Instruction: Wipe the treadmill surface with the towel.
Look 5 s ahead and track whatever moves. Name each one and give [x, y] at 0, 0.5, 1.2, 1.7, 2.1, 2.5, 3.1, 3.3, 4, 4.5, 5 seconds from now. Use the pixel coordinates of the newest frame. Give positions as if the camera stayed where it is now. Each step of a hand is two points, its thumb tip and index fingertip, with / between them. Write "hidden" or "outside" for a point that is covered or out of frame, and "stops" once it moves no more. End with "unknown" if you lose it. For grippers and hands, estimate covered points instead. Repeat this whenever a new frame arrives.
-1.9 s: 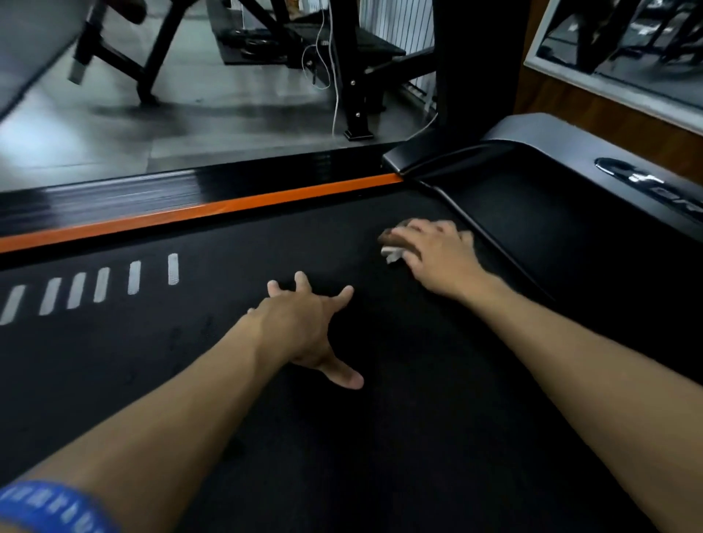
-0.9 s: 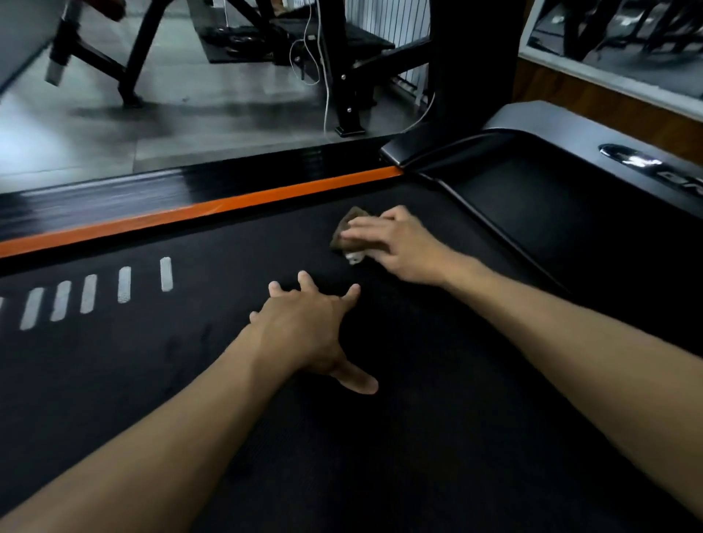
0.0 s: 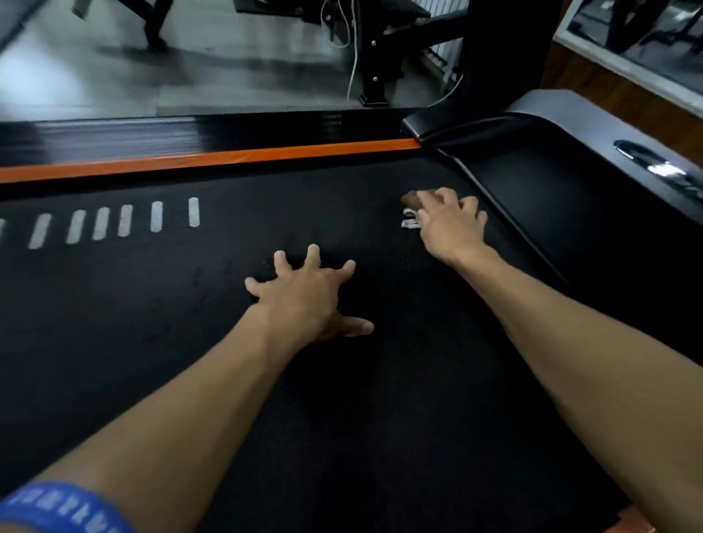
small brown towel: [414, 206] [423, 239] [475, 231] [509, 261] [436, 342] [448, 353] [516, 394] [539, 371] [505, 320] [418, 357] [365, 355]
left hand: [369, 331]/[355, 258] [374, 338]/[357, 259] [372, 339]/[356, 260] [377, 340]/[355, 260] [377, 341]/[355, 261] [379, 341]/[356, 262] [375, 339]/[354, 261] [373, 337]/[355, 259] [381, 344]/[358, 261] [333, 325]/[338, 260] [326, 331]/[332, 260]
right hand: [424, 213]/[424, 197] [443, 248]/[433, 226] [487, 245]/[477, 219] [516, 286]/[497, 257] [479, 369]/[446, 328] [468, 408]/[436, 357] [532, 444]/[505, 386] [582, 399]/[552, 352] [509, 335]/[501, 301] [448, 370]/[426, 336] [386, 390]/[356, 359]

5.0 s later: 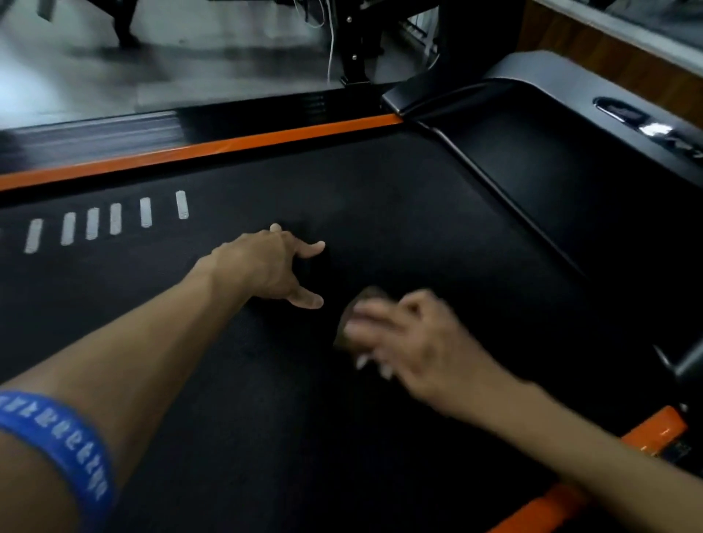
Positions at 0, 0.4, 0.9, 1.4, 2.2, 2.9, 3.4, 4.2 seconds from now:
small brown towel: [358, 323] [334, 292] [324, 239] [286, 214] [358, 167] [380, 147] [329, 150] [277, 223]
left hand: [320, 306]/[321, 239] [315, 306]/[304, 229] [318, 302]/[293, 220] [301, 304]/[273, 223] [268, 310]/[263, 227] [268, 311]/[264, 227] [269, 310]/[263, 226] [268, 306]/[235, 221]
right hand: [381, 353]/[350, 328] [339, 325]/[317, 293] [332, 264]/[316, 241] [286, 229]/[271, 214] [362, 175]/[353, 163] [378, 157]/[392, 144] [333, 162]/[334, 147] [295, 233]/[269, 213]

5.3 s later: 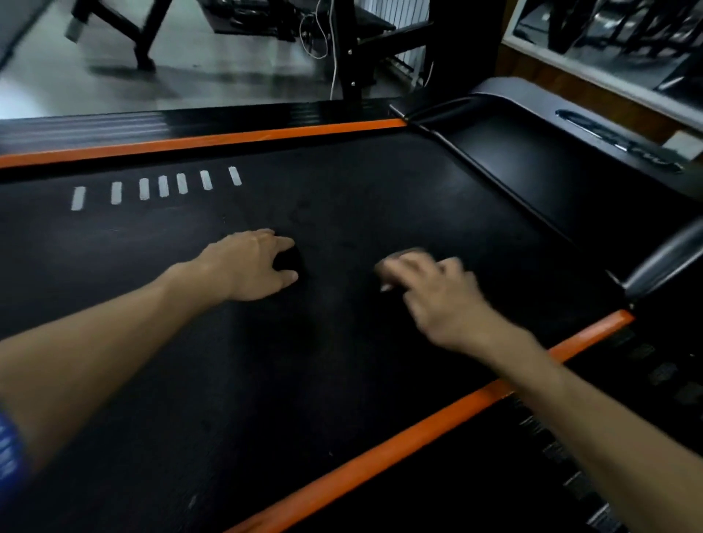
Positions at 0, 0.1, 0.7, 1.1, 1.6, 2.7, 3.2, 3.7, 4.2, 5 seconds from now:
small brown towel: [393, 269] [335, 333] [345, 379] [372, 384] [375, 286] [319, 251] [307, 275] [323, 213] [275, 213] [245, 175]
left hand: [297, 272]/[293, 234] [296, 272]/[295, 236] [295, 275]/[294, 241] [287, 280]/[290, 246] [275, 287]/[286, 252] [244, 242]/[240, 217] [245, 242]/[242, 217] [243, 242]/[244, 216] [221, 245]/[198, 207] [219, 252]/[196, 206]
right hand: [397, 301]/[373, 267] [356, 357]/[314, 330] [372, 408]/[324, 400] [411, 407]/[361, 419] [376, 308]/[351, 280] [322, 269]/[314, 238] [298, 240]/[306, 241] [326, 213]/[329, 197] [295, 209]/[288, 194] [241, 188]/[232, 173]

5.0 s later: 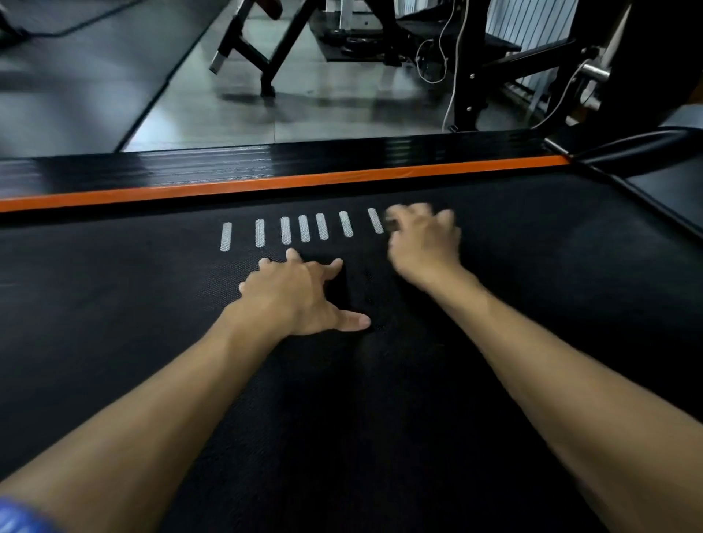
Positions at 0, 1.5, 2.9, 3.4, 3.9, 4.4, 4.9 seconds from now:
small brown towel: [391, 223] [436, 234] outside outside [464, 352] [443, 432] outside
left hand: [371, 325]/[340, 258] [332, 317]/[321, 260] [295, 365]/[305, 309] [292, 371]/[306, 314] [291, 376]/[304, 316] [293, 381]/[312, 347] [304, 406]/[323, 364]
right hand: [386, 239]/[375, 220] [444, 245]/[418, 221] outside outside [484, 368]/[458, 332] [449, 444]/[425, 394] outside

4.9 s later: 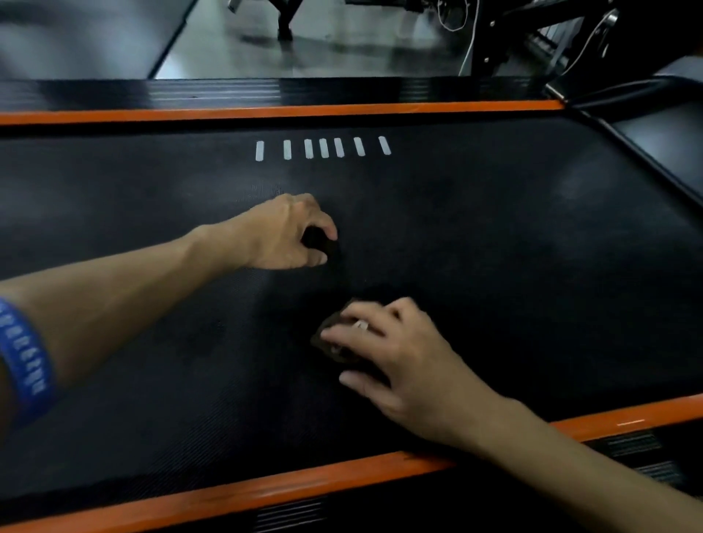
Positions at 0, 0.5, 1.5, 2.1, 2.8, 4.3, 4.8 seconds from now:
small brown towel: [339, 333] [379, 245] [360, 183] [373, 156] [377, 134] [266, 227] [226, 305]
left hand: [323, 258]/[338, 235] [291, 239]/[304, 206] [270, 214]/[280, 186] [266, 192]/[277, 171] [270, 187]/[272, 166] [248, 197]/[258, 169] [237, 214]/[243, 173]
right hand: [343, 374]/[326, 328] [376, 269]/[363, 241] [376, 184]/[364, 167] [382, 166]/[372, 149] [383, 146]/[385, 132] [301, 224]/[268, 211] [258, 323]/[209, 307]

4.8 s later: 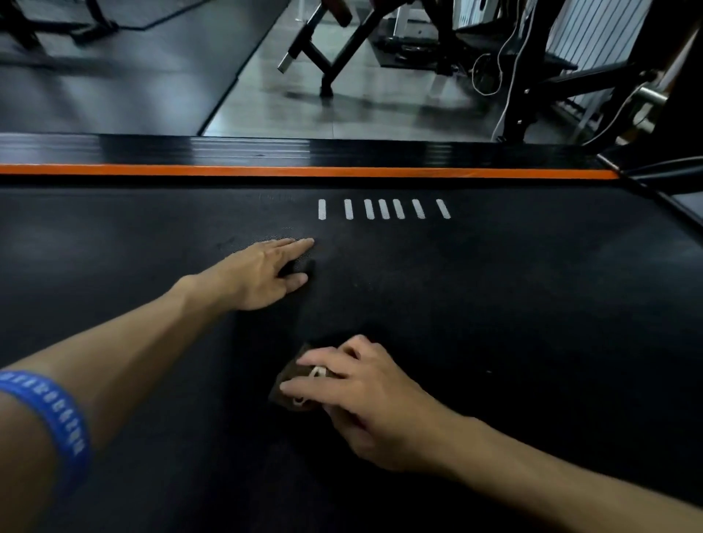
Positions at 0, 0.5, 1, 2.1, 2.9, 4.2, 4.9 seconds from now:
small brown towel: [300, 381] [385, 341] [455, 342] [388, 274] [373, 301] [182, 446] [268, 298]
left hand: [305, 276]/[312, 235] [324, 304]/[333, 263] [323, 318]/[333, 275] [279, 305]/[284, 268] [253, 352]/[271, 305] [196, 337]/[238, 306] [227, 293]/[230, 262]
right hand: [332, 404]/[283, 384] [403, 380]/[366, 348] [481, 365]/[451, 325] [410, 284]/[385, 262] [405, 303]/[376, 280] [230, 450]/[165, 450] [302, 287]/[282, 271]

